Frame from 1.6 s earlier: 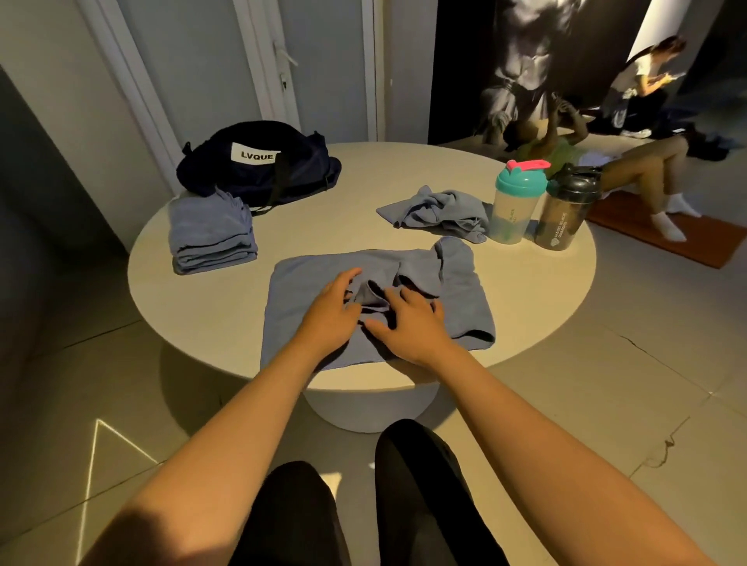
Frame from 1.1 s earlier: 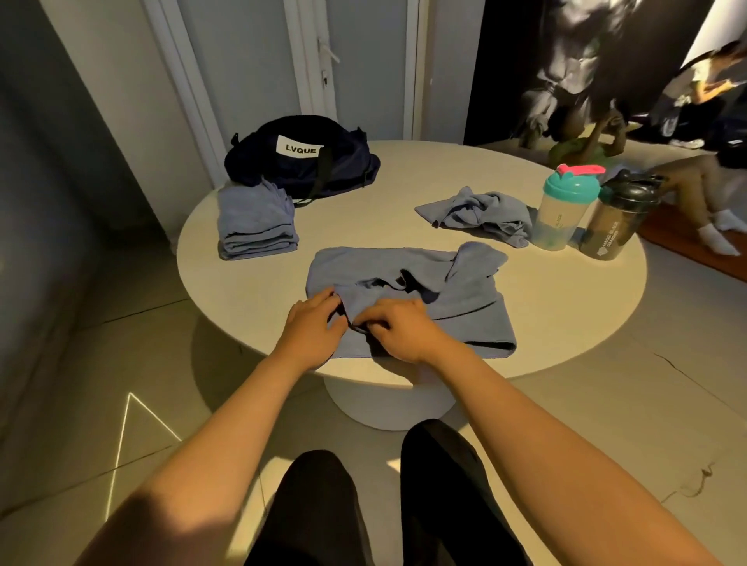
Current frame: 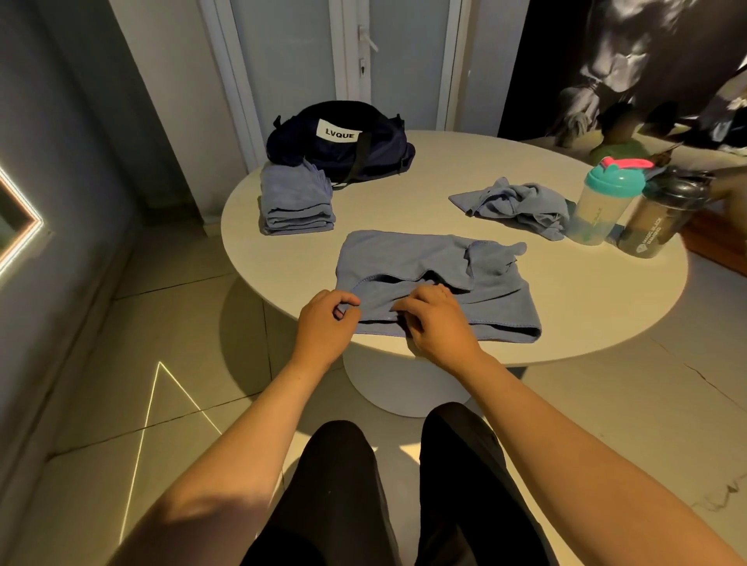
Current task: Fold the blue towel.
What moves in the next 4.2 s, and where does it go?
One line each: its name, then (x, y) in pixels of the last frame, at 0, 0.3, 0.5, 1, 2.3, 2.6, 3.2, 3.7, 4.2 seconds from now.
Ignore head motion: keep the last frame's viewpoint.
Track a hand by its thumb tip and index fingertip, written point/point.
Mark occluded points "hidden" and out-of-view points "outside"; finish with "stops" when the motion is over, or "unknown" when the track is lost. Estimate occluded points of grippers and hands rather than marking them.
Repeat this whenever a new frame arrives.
blue towel: (434, 274) (433, 274) (425, 276) (418, 274) (445, 285) (438, 281) (433, 293) (408, 263) (420, 262)
left hand: (350, 308)/(359, 303) (355, 298)/(356, 288) (329, 300)/(340, 287) (395, 305)/(407, 292) (438, 278)/(449, 269) (418, 262)/(422, 251) (432, 259)/(440, 250) (469, 250)/(472, 241) (481, 245)/(493, 241)
right hand: (406, 317)/(397, 308) (386, 320)/(378, 306) (392, 318)/(385, 299) (429, 324)/(423, 300) (487, 288)/(480, 283) (469, 270)/(475, 256) (447, 267)/(451, 254) (474, 263)/(495, 244) (487, 274)/(511, 256)

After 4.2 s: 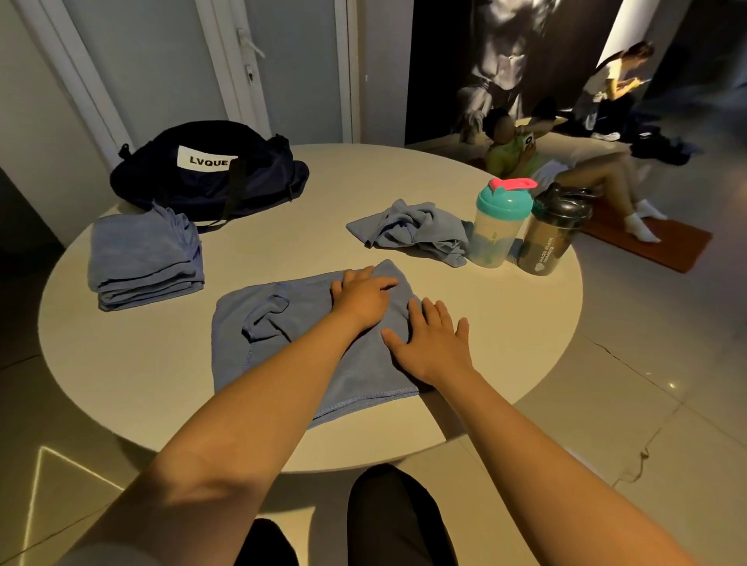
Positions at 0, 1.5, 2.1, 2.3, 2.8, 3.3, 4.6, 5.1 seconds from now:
blue towel: (313, 317) (405, 341) (386, 345) (389, 346) (373, 341) (367, 345) (378, 343) (362, 336)
left hand: (380, 286)/(394, 277) (292, 327)/(285, 314) (262, 335)/(255, 302) (284, 363)/(265, 326) (266, 363)/(265, 350) (255, 380)/(269, 368) (255, 363)/(264, 350) (254, 341)/(254, 306)
right hand: (386, 326)/(413, 296) (307, 354)/(331, 331) (304, 359)/(309, 324) (306, 354)/(316, 330) (305, 378)/(306, 358) (306, 386)/(313, 367) (297, 364)/(298, 337) (276, 369)/(284, 330)

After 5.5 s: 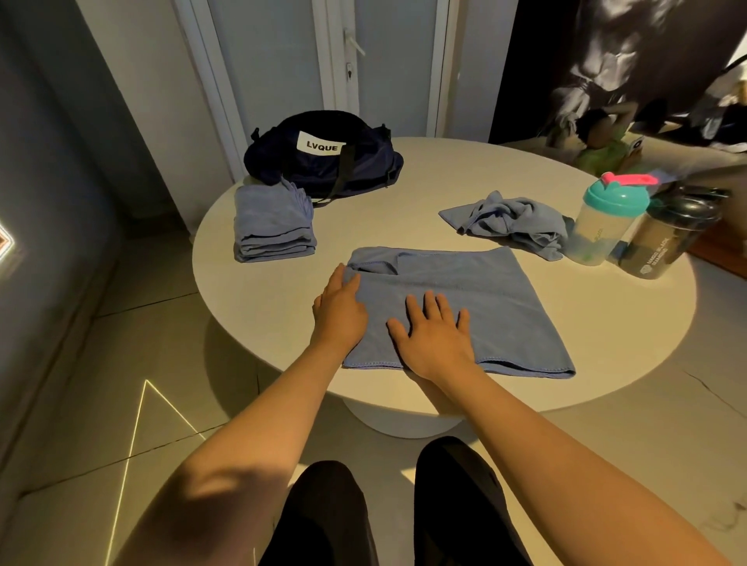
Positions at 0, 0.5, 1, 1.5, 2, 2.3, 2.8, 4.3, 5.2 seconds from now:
blue towel: (455, 303) (440, 306) (437, 310) (437, 315) (430, 318) (428, 322) (421, 327) (417, 327) (427, 295)
left hand: (351, 299)/(357, 268) (410, 341)/(417, 328) (418, 347)/(421, 351) (431, 361)/(422, 362) (433, 357)/(434, 345) (373, 304)/(379, 296) (360, 285)/(349, 256) (373, 285)/(369, 264) (461, 330)/(451, 304)
right hand: (394, 318)/(412, 293) (464, 347)/(454, 340) (477, 360)/(466, 354) (469, 353)/(461, 356) (448, 326)/(448, 303) (454, 326)/(451, 316) (404, 273)/(394, 274) (405, 272)/(412, 257) (501, 329)/(497, 319)

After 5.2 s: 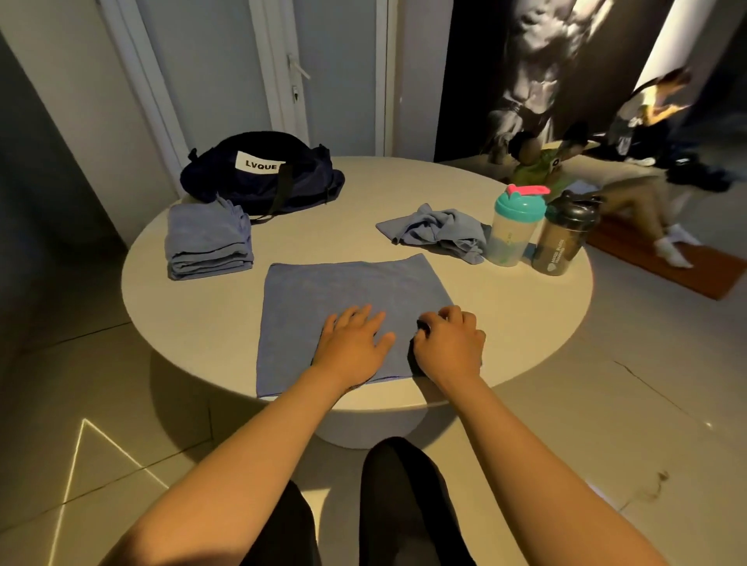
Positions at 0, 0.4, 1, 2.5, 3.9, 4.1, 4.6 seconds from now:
blue towel: (356, 301) (362, 308) (355, 324) (348, 306) (346, 312) (348, 312) (347, 305)
left hand: (388, 332)/(380, 308) (395, 341)/(386, 311) (332, 314)/(333, 339) (320, 325)/(323, 306) (313, 333)/(333, 322) (317, 337)/(334, 322) (321, 334)/(331, 303)
right hand: (423, 328)/(421, 319) (446, 336)/(446, 331) (395, 304)/(387, 279) (360, 338)/(352, 332) (360, 348)/(348, 337) (362, 350)/(348, 342) (357, 333)/(352, 330)

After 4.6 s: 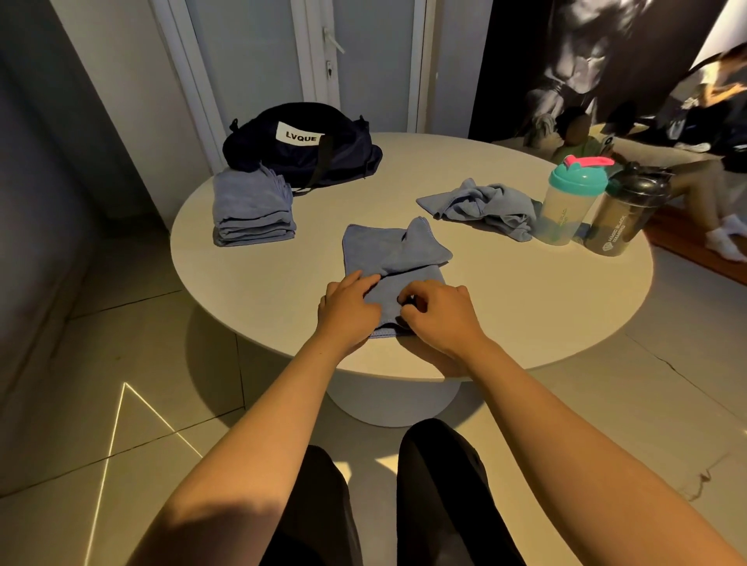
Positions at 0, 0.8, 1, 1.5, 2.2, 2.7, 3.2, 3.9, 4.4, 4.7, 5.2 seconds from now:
blue towel: (394, 275) (376, 287) (379, 288) (379, 272) (387, 287) (393, 283) (393, 284) (398, 287) (394, 268) stops
left hand: (367, 304)/(377, 273) (356, 270)/(364, 254) (359, 273)/(357, 256) (371, 275)/(366, 254) (379, 300)/(369, 277) (396, 319)/(396, 300) (397, 325)/(394, 316) (389, 329)/(386, 297) (372, 248)/(366, 242) (374, 261)/(357, 232) (373, 263)/(363, 247)
right hand: (405, 303)/(399, 301) (384, 259)/(379, 243) (380, 269)/(379, 259) (383, 270)/(388, 263) (404, 293)/(406, 271) (428, 318)/(425, 314) (423, 328)/(409, 317) (435, 302)/(429, 289) (427, 261)/(435, 236) (430, 261)/(433, 258) (424, 262)/(414, 248)

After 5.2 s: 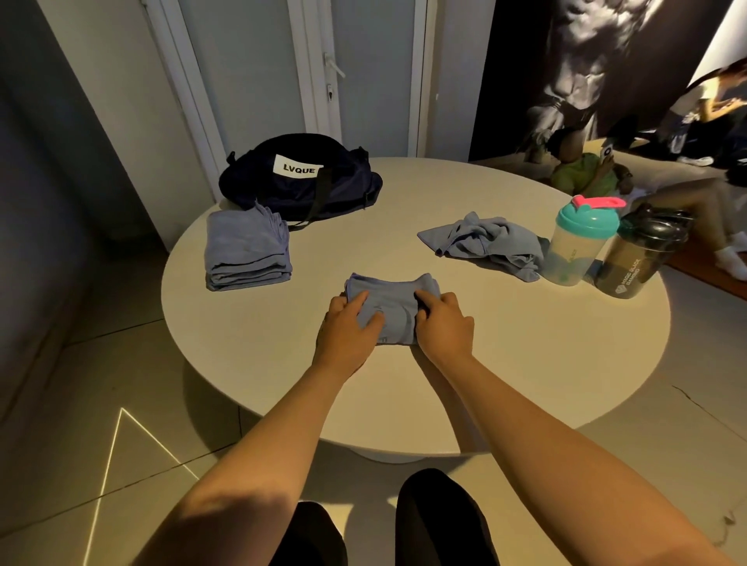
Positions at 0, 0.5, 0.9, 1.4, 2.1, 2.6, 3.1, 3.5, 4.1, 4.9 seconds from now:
blue towel: (392, 309) (393, 313) (396, 313) (386, 304) (278, 238) (236, 223) (233, 224) (225, 219) (238, 224) (236, 226)
left hand: (373, 310)/(363, 291) (357, 307)/(358, 300) (373, 320)/(380, 309) (356, 318)/(352, 300) (264, 256)/(262, 227) (228, 246)/(217, 222) (222, 248)/(219, 227) (226, 248)/(203, 228) (242, 259)/(252, 243) (333, 300)/(335, 283)
right hand: (427, 309)/(417, 293) (417, 322)/(421, 317) (418, 328)/(416, 335) (391, 324)/(390, 317) (302, 256)/(293, 242) (261, 234)/(254, 225) (262, 233)/(265, 221) (262, 230)/(258, 227) (278, 242)/(271, 231) (374, 287)/(365, 279)

